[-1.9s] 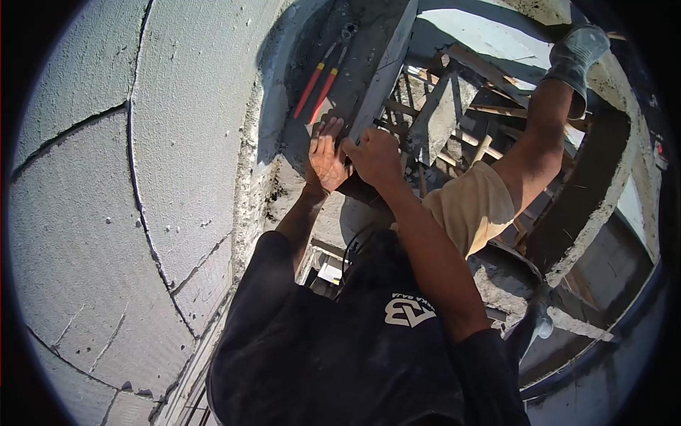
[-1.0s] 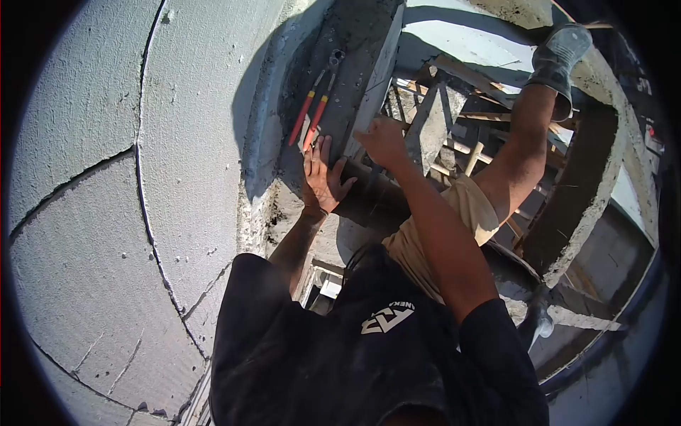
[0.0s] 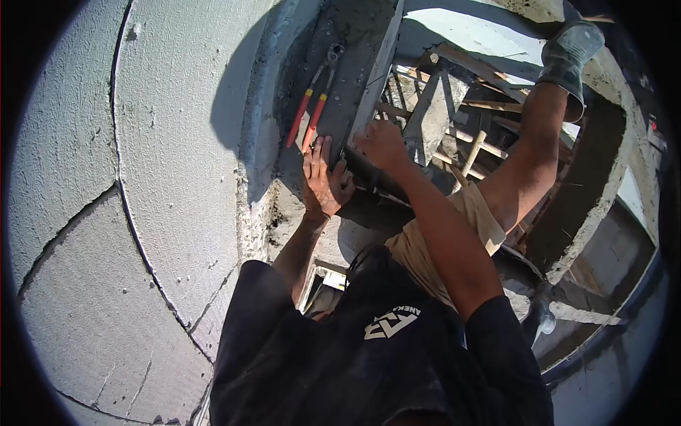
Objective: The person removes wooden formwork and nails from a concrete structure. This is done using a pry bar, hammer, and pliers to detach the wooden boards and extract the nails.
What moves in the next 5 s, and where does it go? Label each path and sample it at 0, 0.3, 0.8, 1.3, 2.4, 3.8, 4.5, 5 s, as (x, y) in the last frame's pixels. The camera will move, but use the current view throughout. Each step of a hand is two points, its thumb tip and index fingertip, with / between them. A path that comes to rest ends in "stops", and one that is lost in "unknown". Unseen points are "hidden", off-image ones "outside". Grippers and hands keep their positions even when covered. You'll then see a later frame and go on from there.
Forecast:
ribbed steel pry bar: (345, 154) (420, 207) (544, 318) (497, 270) (514, 245) (565, 283) (564, 273) (563, 279)
plywood formwork board: (381, 193) (381, 193) (381, 193) (486, 242) (493, 235) (459, 198) (473, 203) (487, 202)
left hand: (350, 178)/(345, 162) (359, 182)/(351, 164) (547, 220)/(559, 204) (465, 222)/(459, 220) (477, 212)/(483, 200) (473, 171)/(469, 156) (490, 220)/(491, 189) (527, 227)/(518, 207)
right hand: (360, 147)/(362, 144) (475, 192)/(510, 218) (552, 345)/(553, 357) (493, 265)/(500, 274) (521, 238)/(522, 248) (568, 301)/(563, 317) stops

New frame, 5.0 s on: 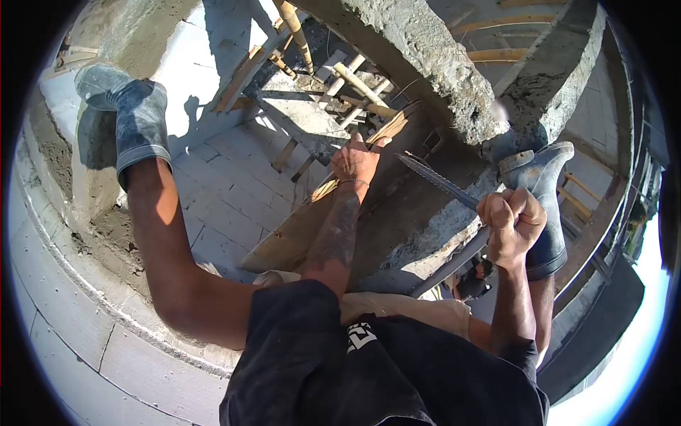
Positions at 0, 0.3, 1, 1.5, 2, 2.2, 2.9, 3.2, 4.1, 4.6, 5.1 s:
ribbed steel pry bar: (447, 185) (468, 196) (418, 201) (337, 134) (361, 255) (326, 252) (323, 166) (373, 189) (396, 192) (398, 193) (394, 189)
plywood formwork board: (330, 192) (351, 175) (341, 183) (345, 181) (328, 190) (327, 184) (320, 157) (334, 168) (296, 106) (252, 81) (208, 46)
left hand: (384, 144)/(353, 145) (375, 123)/(346, 127) (379, 125)/(349, 125) (363, 116)/(338, 116) (332, 180)/(307, 172) (329, 180)/(300, 171) (307, 157)/(290, 151) (315, 185)/(314, 181) (287, 158)/(279, 165) (282, 104)/(277, 121) (236, 81)/(233, 94)
right hand: (495, 199)/(512, 225) (506, 212)/(525, 237) (413, 243)/(421, 242) (333, 137)/(342, 131) (365, 284)/(383, 278) (325, 254)/(337, 248) (330, 165)/(352, 169) (382, 197)/(410, 208) (415, 202)/(439, 219) (413, 204)/(436, 220) (410, 202)/(432, 217)

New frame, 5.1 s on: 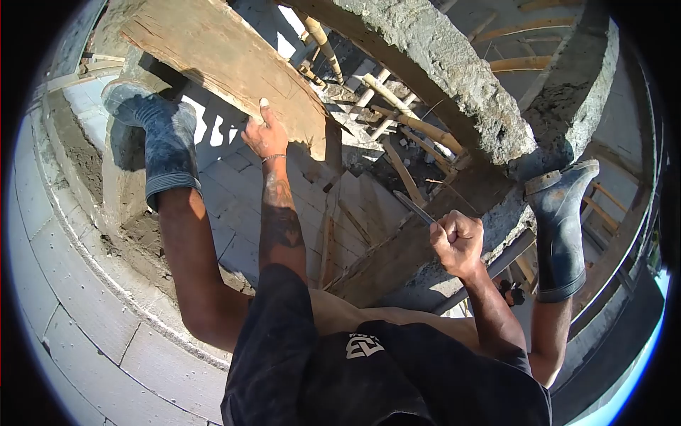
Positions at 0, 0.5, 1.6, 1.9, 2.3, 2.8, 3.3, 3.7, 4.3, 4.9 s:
ribbed steel pry bar: (419, 212) (446, 226) (626, 326) outside (461, 317) (456, 233) (454, 210) hidden (641, 310) (478, 63)
plywood formwork board: (234, 66) (97, 87) hidden hidden (63, 71) (60, 112) (43, 130) hidden hidden (98, 159)

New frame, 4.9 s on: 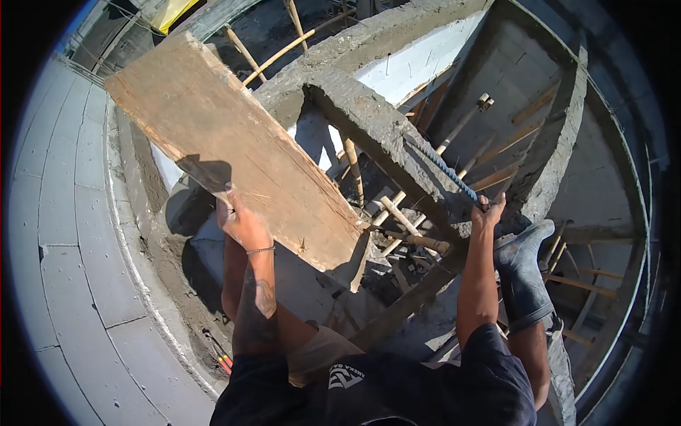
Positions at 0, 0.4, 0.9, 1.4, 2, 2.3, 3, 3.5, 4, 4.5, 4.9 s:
red-handled pliers: (220, 357) (220, 357) (220, 357) (220, 357) (220, 357) (218, 359) (224, 360) (183, 316) (364, 286) (413, 276) (395, 288)
plywood formwork board: (243, 160) (257, 174) (267, 146) (270, 141) (272, 168) (255, 166) (259, 188) (265, 188) (264, 198) stops
left hand: (230, 191)/(230, 183) (242, 189)/(253, 189) (247, 193)/(251, 196) (271, 199)/(272, 202) (206, 200)/(203, 195) (212, 347)/(202, 355) (226, 350)/(220, 356) (173, 318)/(186, 310) (343, 293)/(344, 276) (384, 258)/(367, 241) (368, 277)/(369, 278)
right hand: (504, 195)/(495, 203) (467, 195)/(474, 203) (461, 200)/(470, 191) (335, 278)/(335, 243) (286, 216)/(265, 197) (274, 217)/(251, 201) (242, 230)/(227, 213) (237, 244)/(228, 229) (360, 324)/(362, 301) (410, 295)/(414, 289) (396, 309)/(398, 302)

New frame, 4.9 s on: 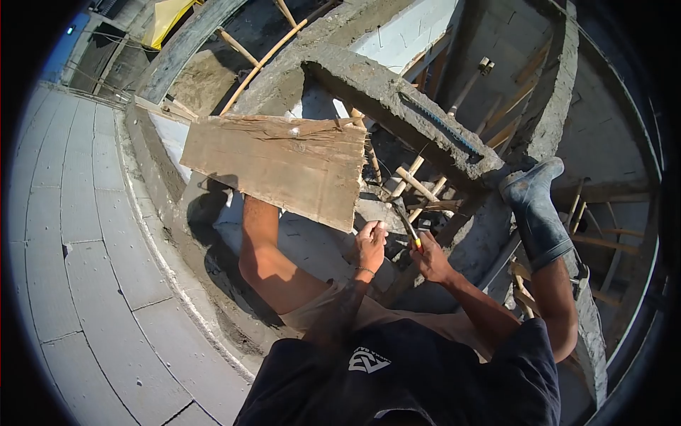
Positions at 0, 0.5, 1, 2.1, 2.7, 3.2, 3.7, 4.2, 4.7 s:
red-handled pliers: (412, 235) (406, 239) (408, 240) (430, 225) (460, 236) (499, 228) (495, 225) (490, 214) (480, 216)
plywood formwork board: (279, 167) (279, 167) (279, 167) (279, 167) (234, 159) (260, 236) (355, 243) (362, 188) hidden
left hand: (382, 223)/(385, 226) (381, 223)/(382, 228) (380, 224)/(380, 227) (288, 241)/(317, 225) (230, 191)/(246, 180) (182, 273)/(217, 249) (331, 222)/(339, 226) (326, 168)/(328, 171) (367, 233)/(361, 235)
right hand: (414, 253)/(415, 246) (409, 256)/(410, 248) (396, 260)/(405, 257) (414, 241)/(418, 244) (437, 247)/(440, 253) (482, 226)/(478, 242) (480, 224)/(476, 239) (477, 215)/(474, 231) (467, 218)/(463, 231)

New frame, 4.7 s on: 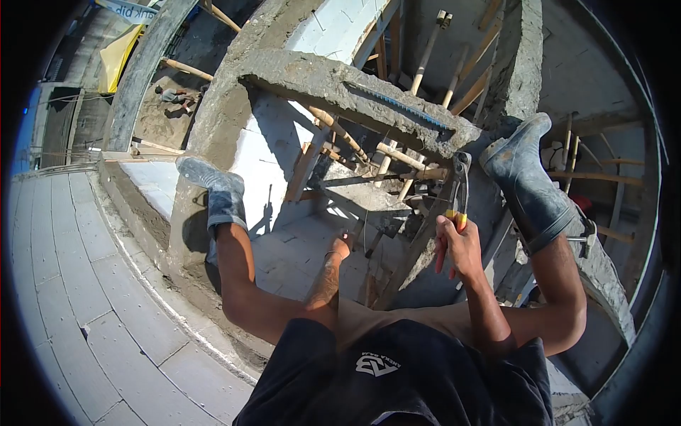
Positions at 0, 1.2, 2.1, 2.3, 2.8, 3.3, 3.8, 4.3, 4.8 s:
red-handled pliers: (456, 214) (625, 286) (345, 389) (313, 298) (349, 282) (350, 278) (351, 276) (348, 279) (267, 247)
dark-handled claw hammer: hidden hidden (583, 300) (583, 300) (549, 215) (549, 208) (532, 199) (532, 199) hidden
slim steel-handled claw hammer: (578, 239) (578, 239) (578, 239) (578, 239) (578, 239) (578, 239) (578, 239) (578, 246) (632, 232)
left hand: (353, 232)/(348, 234) (345, 237)/(339, 210) (286, 318)/(314, 324) (286, 285)/(318, 281) (335, 255)/(349, 270) (343, 255)/(350, 267) (343, 252)/(351, 266) (343, 256)/(346, 267) (250, 224)/(264, 236)
right hand: (443, 217)/(442, 232) (619, 283)/(614, 270) outside (560, 358)/(562, 350) (543, 248)/(555, 249) (532, 235)/(536, 242) (546, 222)/(556, 236) (563, 245)/(552, 251) (614, 262)/(605, 269)

